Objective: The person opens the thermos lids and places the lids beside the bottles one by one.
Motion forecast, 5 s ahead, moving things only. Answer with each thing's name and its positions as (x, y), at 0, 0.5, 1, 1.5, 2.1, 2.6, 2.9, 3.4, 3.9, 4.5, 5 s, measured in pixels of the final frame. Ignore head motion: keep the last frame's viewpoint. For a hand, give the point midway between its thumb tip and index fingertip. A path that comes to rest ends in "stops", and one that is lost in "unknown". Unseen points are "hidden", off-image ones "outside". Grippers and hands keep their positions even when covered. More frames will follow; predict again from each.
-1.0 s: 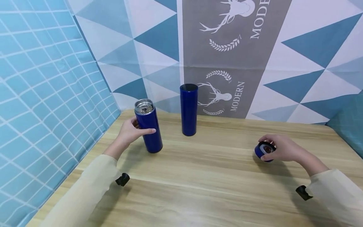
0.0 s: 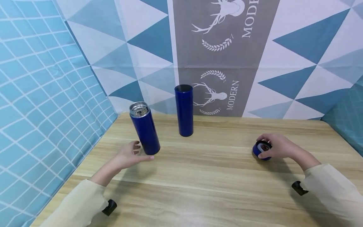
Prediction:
blue thermos lid: (261, 150) (263, 153) (262, 154) (268, 155) (270, 156) (270, 156) (268, 156) (267, 157) stops
blue thermos bottle: (185, 116) (185, 116) (185, 116) (186, 117) (185, 117) (185, 117) (185, 120) (186, 125) (193, 134) (202, 143) (208, 150)
blue thermos lid: (184, 91) (184, 91) (184, 91) (184, 92) (184, 91) (184, 92) (184, 93) (185, 96) (198, 106) (201, 112) (209, 117)
left hand: (143, 151) (165, 154) (178, 114) (182, 108) (183, 108) (182, 107) (182, 109) (183, 113) (193, 124) (200, 130) (206, 138)
right hand: (256, 150) (255, 152) (257, 153) (260, 153) (260, 155) (260, 155) (259, 155) (259, 155) (256, 148) (239, 150) (220, 129)

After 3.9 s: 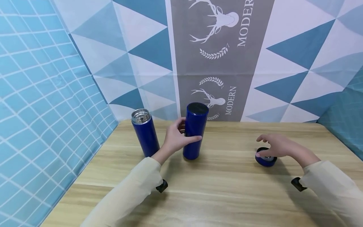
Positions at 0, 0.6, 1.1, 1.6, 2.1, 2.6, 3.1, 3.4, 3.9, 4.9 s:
blue thermos bottle: (194, 139) (203, 147) (209, 153) (212, 161) (214, 167) (213, 168) (213, 168) (213, 168) (213, 170) (212, 167)
blue thermos lid: (197, 111) (201, 116) (209, 121) (213, 129) (217, 137) (216, 139) (216, 139) (215, 139) (216, 140) (215, 137)
left hand: (193, 129) (201, 135) (207, 142) (212, 149) (215, 155) (214, 157) (218, 160) (218, 161) (216, 164) (218, 159)
right hand: (255, 150) (239, 153) (220, 133) (212, 128) (210, 137) (209, 139) (207, 141) (208, 142) (207, 147) (210, 135)

